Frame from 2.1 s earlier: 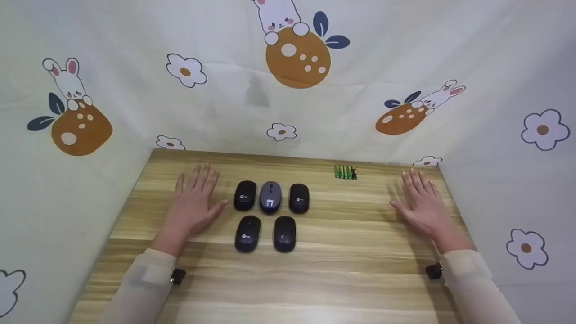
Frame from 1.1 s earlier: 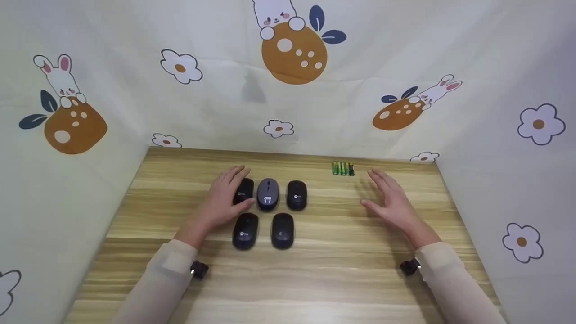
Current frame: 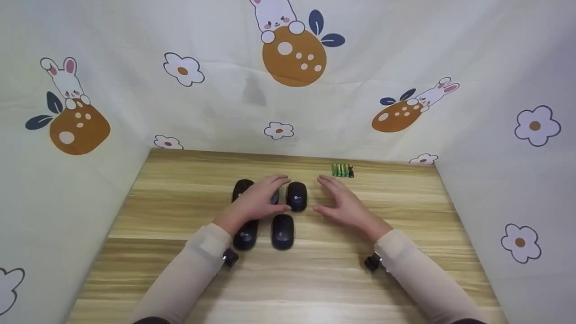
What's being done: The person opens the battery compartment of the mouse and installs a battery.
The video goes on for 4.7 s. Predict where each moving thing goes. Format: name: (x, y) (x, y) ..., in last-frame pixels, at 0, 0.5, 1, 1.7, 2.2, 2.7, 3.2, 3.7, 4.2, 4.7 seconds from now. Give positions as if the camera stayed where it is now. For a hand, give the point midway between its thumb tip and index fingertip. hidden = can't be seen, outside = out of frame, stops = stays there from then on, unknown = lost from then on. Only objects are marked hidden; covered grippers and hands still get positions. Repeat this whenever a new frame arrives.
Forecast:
black wireless mouse with logo: (296, 196) (296, 196) (297, 197) (298, 196) (301, 191) (304, 190) (307, 192) (309, 192) (310, 193) (311, 198)
left hand: (287, 195) (291, 197) (293, 200) (296, 201) (298, 194) (300, 193) (302, 195) (303, 194) stops
right hand: (313, 195) (302, 197) (297, 198) (295, 200) (299, 193) (302, 192) (306, 194) (309, 194) stops

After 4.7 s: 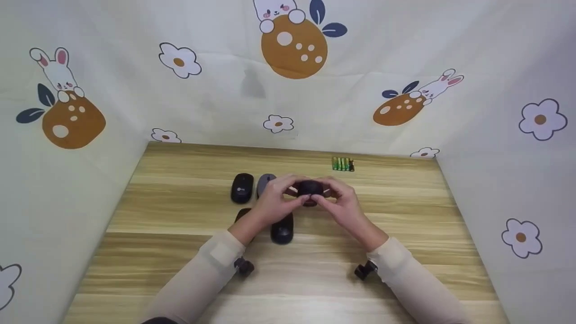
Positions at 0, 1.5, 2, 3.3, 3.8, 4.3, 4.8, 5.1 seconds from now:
black wireless mouse with logo: (311, 193) (312, 203) stops
black battery cover: hidden (314, 189) (315, 189) (322, 179) (333, 176) (347, 173) (351, 176) (352, 179)
right hand: (309, 192) (312, 195) (311, 195) (320, 182) (330, 178) (344, 175) (349, 178) (349, 181)

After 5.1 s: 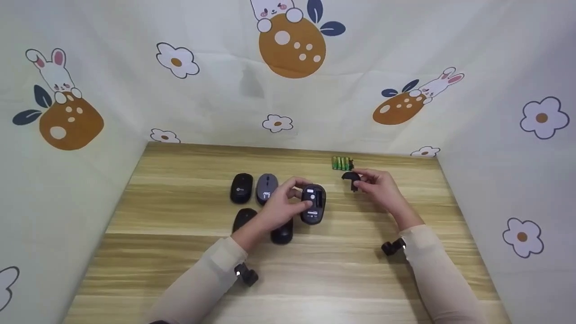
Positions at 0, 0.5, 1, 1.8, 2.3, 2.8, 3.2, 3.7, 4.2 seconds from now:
right hand: (349, 180) (348, 183) (347, 182) (348, 183) (348, 182) (351, 172) (350, 165) stops

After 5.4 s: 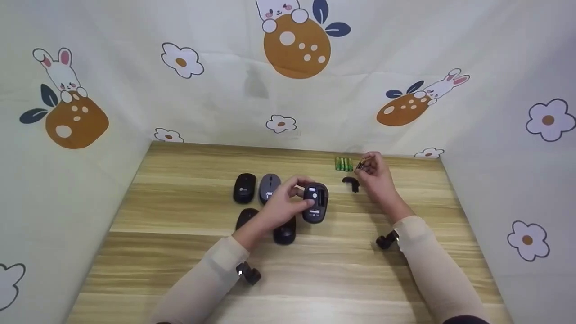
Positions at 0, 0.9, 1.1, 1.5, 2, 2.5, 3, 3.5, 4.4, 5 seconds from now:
black and gold battery: (362, 166) (342, 174) (338, 176) (332, 182) (324, 190) stops
right hand: (356, 168) (341, 173) (337, 174) (330, 180) (322, 189) (318, 195) (320, 191) (318, 188) (317, 187) (316, 199)

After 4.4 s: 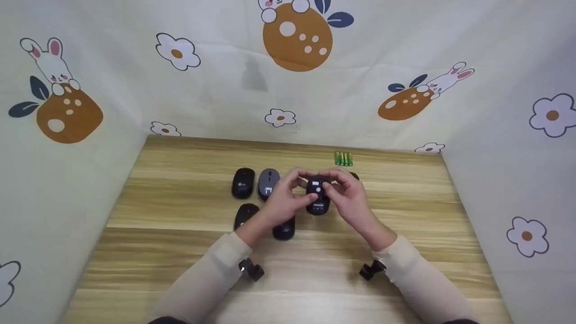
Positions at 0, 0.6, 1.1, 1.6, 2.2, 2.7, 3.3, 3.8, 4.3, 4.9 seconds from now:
black wireless mouse with logo: (318, 195) (318, 192) (325, 187) (330, 182) stops
black and gold battery: (325, 188) (324, 186) (331, 181) (336, 177) (340, 173) (339, 173) (339, 175) stops
left hand: (313, 187) (312, 183) (318, 184) (324, 185) (327, 181) stops
right hand: (317, 182) (316, 195) (322, 190) (327, 184) stops

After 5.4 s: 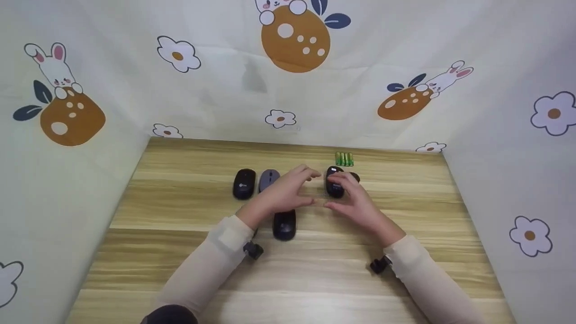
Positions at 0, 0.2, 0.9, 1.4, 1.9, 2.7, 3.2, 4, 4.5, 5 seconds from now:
plain black wireless mouse: (284, 223) (284, 223) (284, 223) (284, 222) (285, 223) (287, 221) (291, 212) (299, 206) (300, 204) (300, 211)
left hand: (316, 191) (310, 194) (289, 217) (281, 222) (280, 226) (283, 224) (288, 214) (293, 210) (295, 208) (297, 206)
right hand: (323, 194) (318, 198) (298, 217) (288, 221) (284, 225) (285, 223) (292, 214) (297, 209) stops

